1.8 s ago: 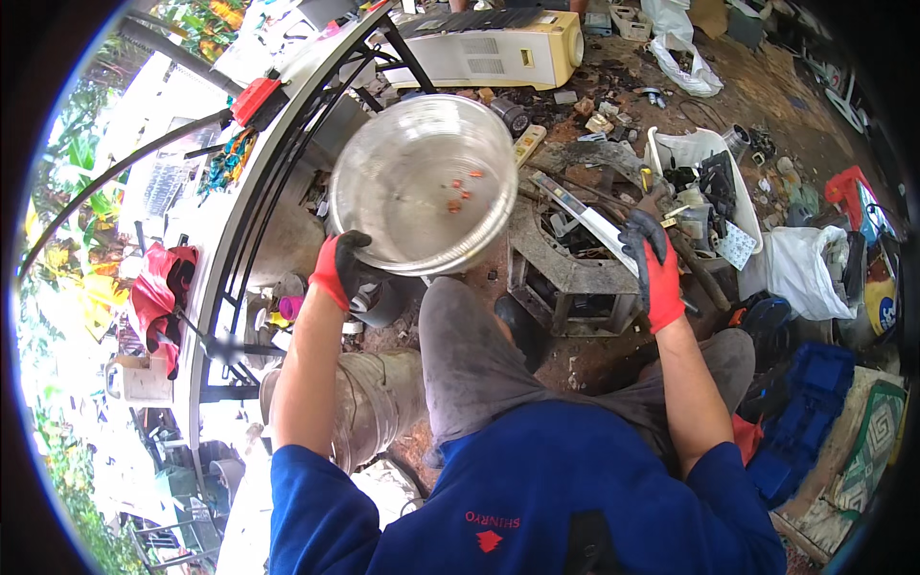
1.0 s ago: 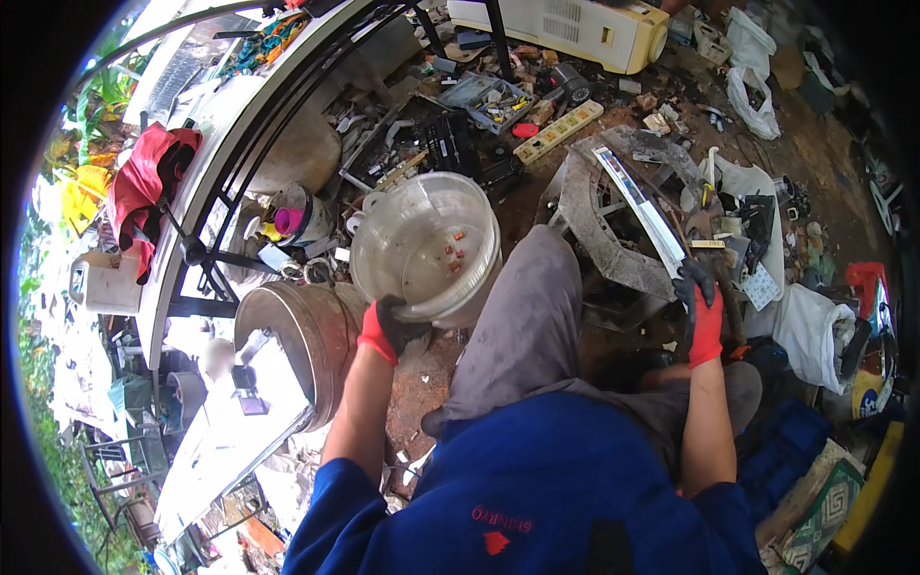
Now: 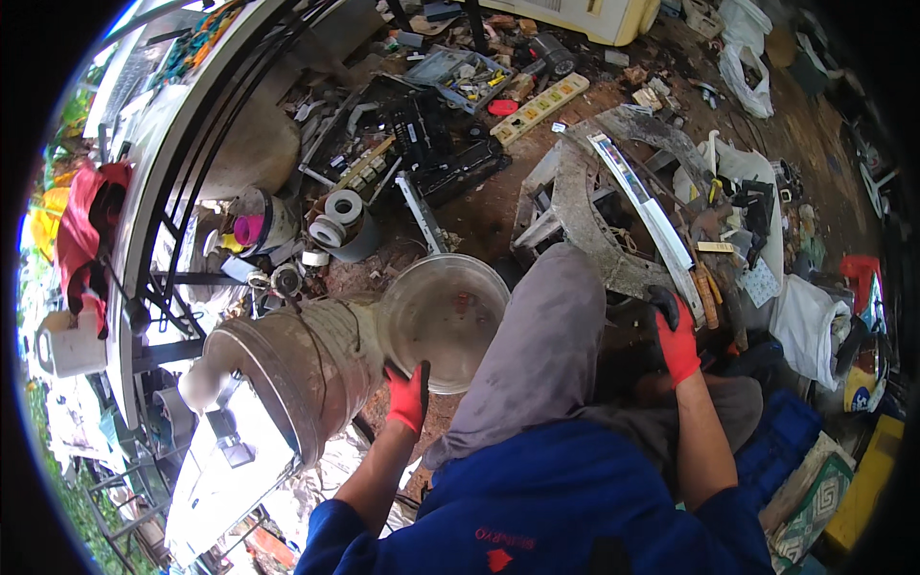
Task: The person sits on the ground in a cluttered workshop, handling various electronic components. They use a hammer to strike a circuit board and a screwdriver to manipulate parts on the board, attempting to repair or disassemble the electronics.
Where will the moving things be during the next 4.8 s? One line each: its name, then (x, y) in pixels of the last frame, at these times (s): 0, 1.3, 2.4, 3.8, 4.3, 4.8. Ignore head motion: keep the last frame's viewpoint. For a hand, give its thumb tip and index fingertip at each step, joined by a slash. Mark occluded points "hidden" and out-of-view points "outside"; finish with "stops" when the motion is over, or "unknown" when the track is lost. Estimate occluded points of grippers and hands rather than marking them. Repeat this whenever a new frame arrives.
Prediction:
clear ribbed bowl with small copper pieces: (444, 322) (473, 303) (473, 303) (458, 300) stops
silver metal electronics chassis: (421, 214) (464, 208) (455, 158) (423, 197) stops
left hand: (427, 360)/(394, 350) (456, 174)/(461, 190) (457, 215)/(458, 205) (411, 255)/(406, 237) (398, 276)/(379, 267) (405, 252)/(398, 242)
right hand: (660, 312)/(660, 294) (651, 313)/(664, 289) (655, 313)/(668, 290) (654, 302)/(671, 279) (652, 301)/(661, 280) (663, 299)/(668, 275)

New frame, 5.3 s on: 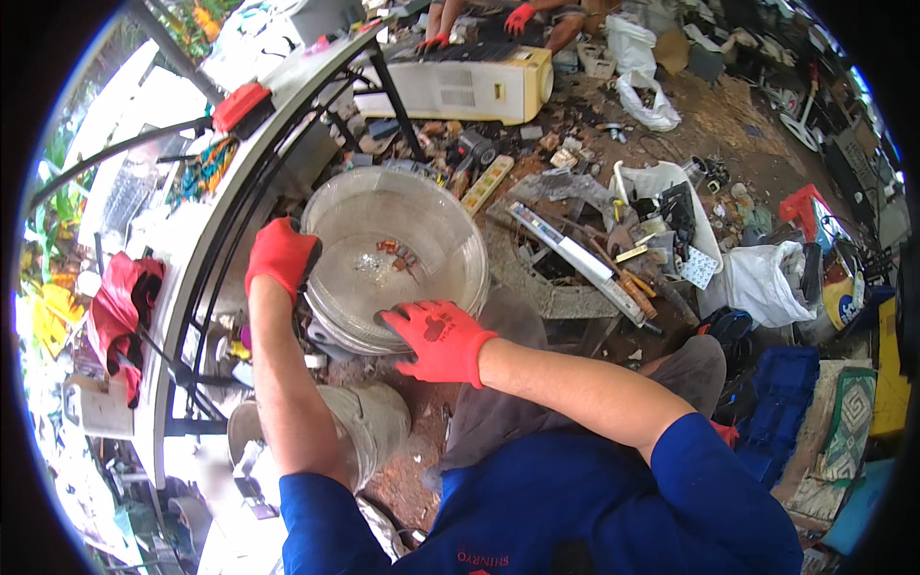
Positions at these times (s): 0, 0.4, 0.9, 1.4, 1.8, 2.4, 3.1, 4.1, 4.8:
clear ribbed bowl with small copper pieces: (392, 260) (548, 177) (624, 202) (623, 217) (636, 226) (652, 241) (652, 276) (650, 304) (803, 315)
left hand: (320, 243)/(304, 234) (494, 118)/(475, 111) (536, 179)/(550, 155) (568, 213)/(582, 181) (584, 169)/(585, 139) (609, 180)/(612, 168) (477, 189)/(493, 181) (662, 390)/(645, 337) (547, 239)/(540, 231)
right hand: (407, 357)/(397, 310) (512, 279)/(515, 252) (564, 265)/(566, 254) (575, 289)/(577, 275) (554, 289)/(562, 278) (565, 296)/(570, 286) (633, 281)/(654, 272) (654, 264)/(648, 246) (525, 349)/(533, 311)

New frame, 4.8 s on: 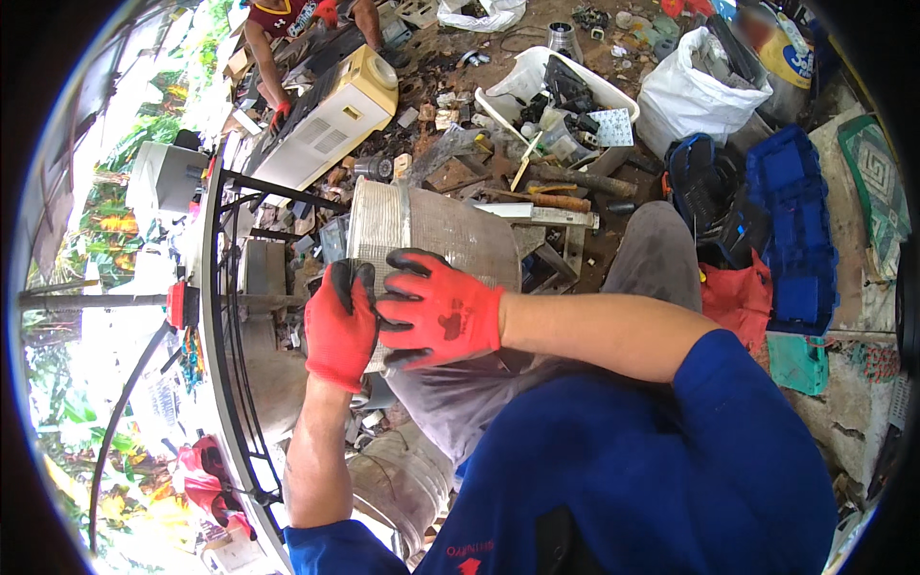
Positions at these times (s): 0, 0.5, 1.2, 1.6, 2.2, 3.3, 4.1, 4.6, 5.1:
clear ribbed bowl with small copper pieces: (428, 266) (422, 277) (460, 263) (419, 238) (413, 264) (418, 268) (420, 269) (418, 271) (423, 279)
teal-handled screwdriver: hidden hidden hidden hidden (710, 268) hidden (612, 113) (497, 114) (468, 86)
left hand: (360, 278)/(355, 273) (439, 301)/(423, 284) (392, 310)/(386, 309) (315, 290)/(303, 279) (341, 318)/(344, 309) (372, 355)/(353, 339) (428, 370)/(370, 335) (421, 370)/(368, 334) (418, 357)/(383, 332)
right hand: (411, 366)/(391, 338) (483, 309)/(477, 273) (541, 216)/(569, 167) (515, 250)/(552, 183) (623, 217)/(628, 186) (693, 270)/(698, 273) (634, 118)/(621, 110) (506, 105)/(512, 109) (473, 77)/(473, 84)

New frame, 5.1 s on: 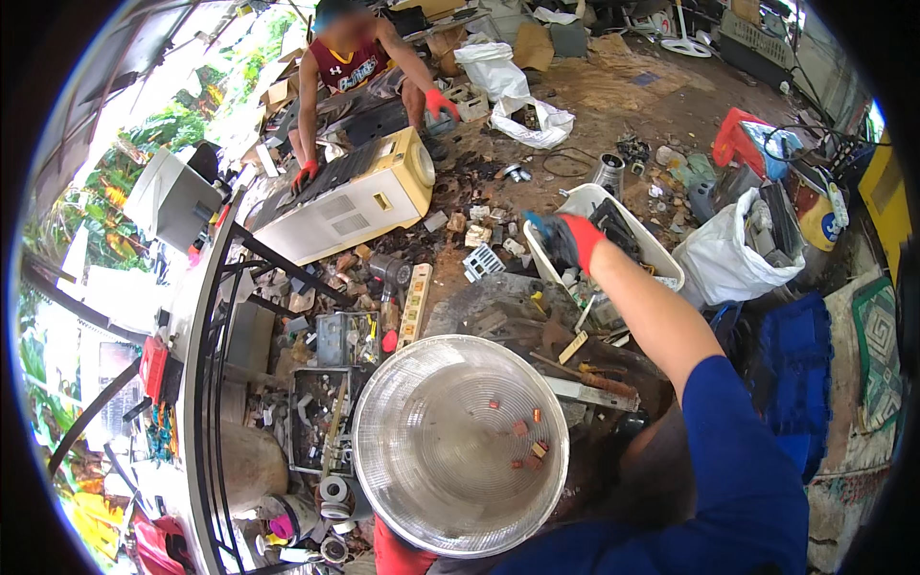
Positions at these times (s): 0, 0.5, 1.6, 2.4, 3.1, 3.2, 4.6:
clear ribbed bowl with small copper pieces: (460, 444) (464, 442) (482, 419) (512, 431) (524, 431) (524, 431) (574, 457)
left hand: (448, 524)/(409, 491) (449, 527)/(414, 494) (395, 496)/(365, 461) (368, 414)/(380, 385) (406, 365)/(416, 348) (402, 364)/(414, 348) (523, 463)/(514, 450)
right hand: (543, 214)/(540, 220) (539, 209)/(533, 207) (467, 537)/(465, 516) (492, 573)/(492, 522) (477, 552)/(475, 512) (476, 551)/(474, 511) (554, 486)/(575, 466)

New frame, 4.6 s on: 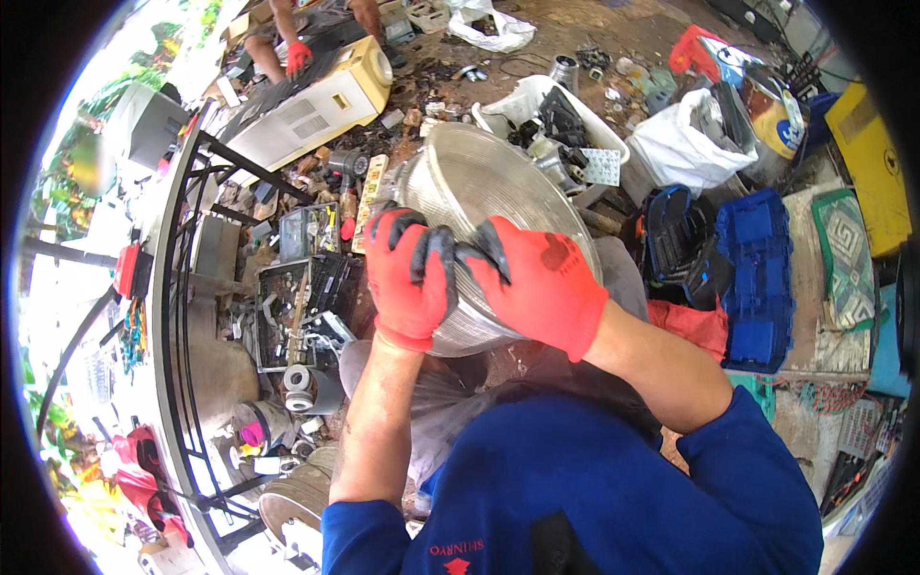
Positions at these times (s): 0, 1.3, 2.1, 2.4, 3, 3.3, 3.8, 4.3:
clear ribbed bowl with small copper pieces: (492, 237) (412, 268) (420, 269) (411, 280) (363, 298) (370, 297) (391, 303) (420, 321)
left hand: (443, 247)/(434, 235) (353, 347)/(325, 325) (510, 340)/(486, 315) (508, 325)/(491, 314) (427, 344)/(406, 344) (442, 354)/(418, 352) (448, 288)/(453, 224) (486, 271)/(499, 247)
right hand: (471, 262)/(493, 246) (535, 236)/(522, 213) (546, 251)/(545, 217) (528, 297)/(528, 259) (461, 343)/(453, 336) (471, 366)/(473, 347) (503, 364)/(496, 352) (502, 238)/(488, 217)

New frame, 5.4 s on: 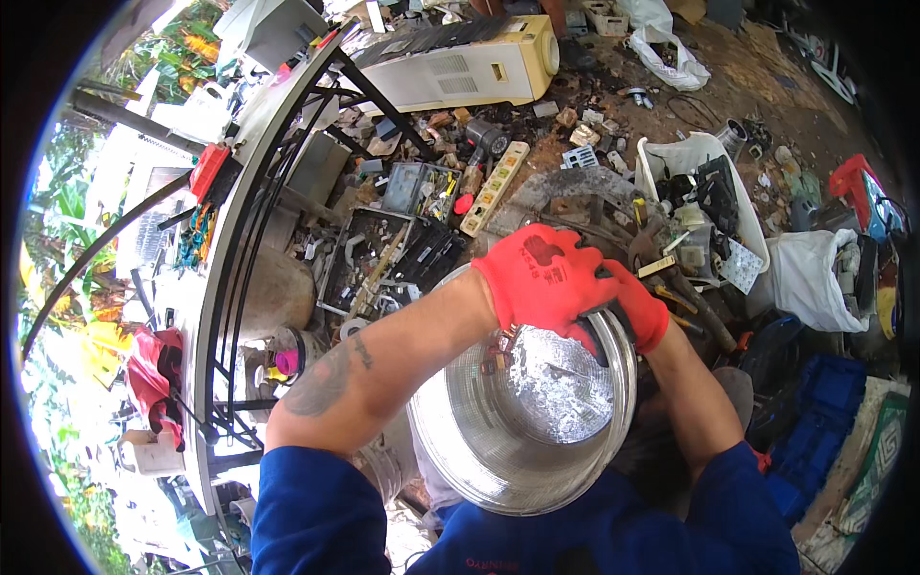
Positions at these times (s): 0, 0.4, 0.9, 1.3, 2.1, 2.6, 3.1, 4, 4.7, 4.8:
clear ribbed bowl with small copper pieces: (522, 391) (527, 395) (541, 387) (559, 388) (564, 378) (573, 383) (564, 383) (568, 380) (595, 382) (590, 384)
left hand: (577, 341)/(598, 284) (596, 340)/(611, 274) (597, 306)/(606, 256) (606, 297)/(605, 251) (605, 279)/(600, 236) (621, 283)/(617, 249) (603, 288)/(579, 243) (483, 301)/(470, 286) (516, 303)/(525, 273) (514, 311)/(526, 280)
right hand: (579, 302)/(564, 278) (593, 285)/(572, 263) (583, 268)/(560, 254) (602, 272)/(590, 258) (621, 258)/(601, 252) (584, 228)/(564, 222) (582, 230)/(570, 217) (691, 372)/(718, 336) (523, 419)/(530, 396) (520, 418)/(530, 399)

